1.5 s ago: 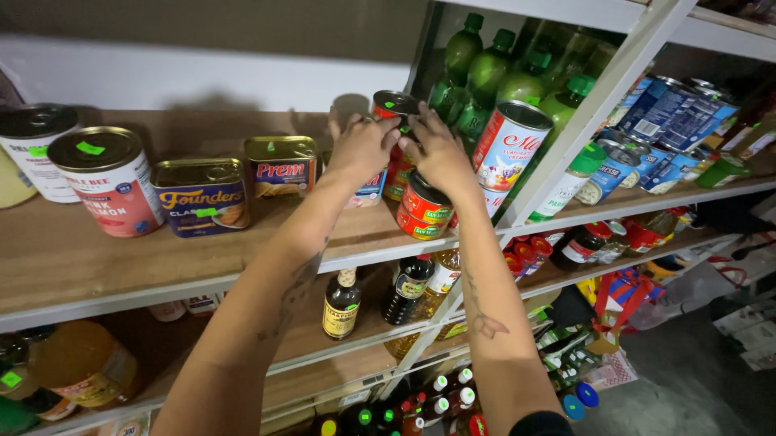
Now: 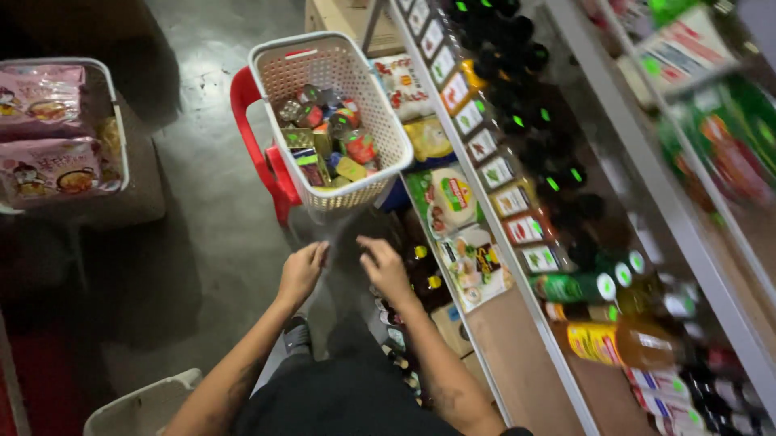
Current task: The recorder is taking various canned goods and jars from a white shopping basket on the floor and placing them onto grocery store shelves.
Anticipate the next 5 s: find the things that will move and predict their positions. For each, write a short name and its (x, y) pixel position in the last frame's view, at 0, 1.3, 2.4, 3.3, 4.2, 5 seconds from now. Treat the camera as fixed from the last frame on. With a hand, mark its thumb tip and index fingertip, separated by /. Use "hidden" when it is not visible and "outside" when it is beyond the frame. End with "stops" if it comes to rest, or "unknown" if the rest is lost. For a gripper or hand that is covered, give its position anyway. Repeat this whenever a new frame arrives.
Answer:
short red San Marcos can with green sticker: (360, 148) (343, 88) (622, 386) outside outside outside
left hand: (325, 245)/(322, 254) (345, 118)/(338, 115) (581, 391)/(596, 314) outside outside outside
right hand: (364, 257)/(362, 239) (341, 127)/(357, 87) (554, 398)/(648, 375) outside outside outside

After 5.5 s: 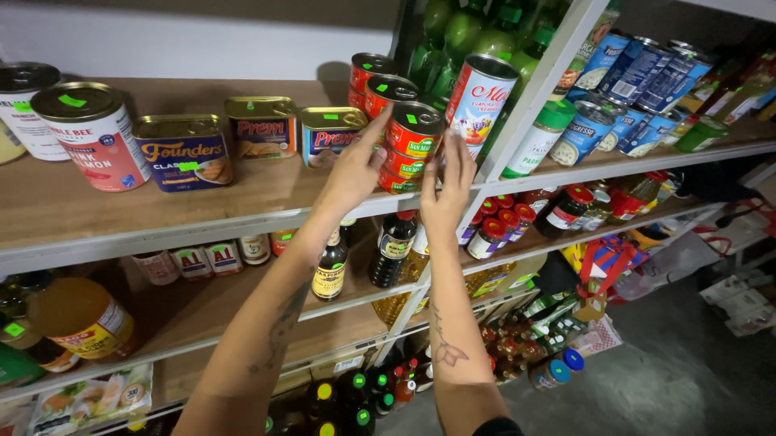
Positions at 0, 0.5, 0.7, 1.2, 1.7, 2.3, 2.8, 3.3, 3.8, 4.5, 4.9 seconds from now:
short red San Marcos can with green sticker: hidden hidden hidden hidden outside outside outside outside outside outside (281, 246)
left hand: (383, 151)/(385, 107) (384, 158)/(390, 108) (390, 151)/(378, 106) outside/(194, 428) outside outside outside outside outside outside/(136, 380) (315, 269)/(305, 202)
right hand: (433, 165)/(445, 135) (427, 169)/(434, 135) (419, 171)/(441, 142) outside/(205, 403) outside outside outside outside outside outside/(148, 379) (321, 256)/(358, 172)

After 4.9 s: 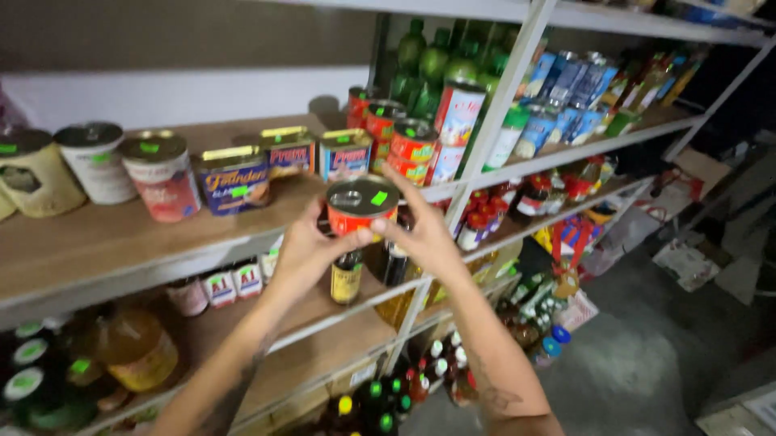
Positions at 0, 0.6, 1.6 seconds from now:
short red San Marcos can with green sticker: (363, 207) (365, 68) (357, 88)
left hand: (369, 234)/(347, 194) (354, 64)/(350, 62) (348, 83)/(340, 82)
right hand: (373, 223)/(387, 164) (362, 71)/(370, 42) (362, 91)/(360, 60)

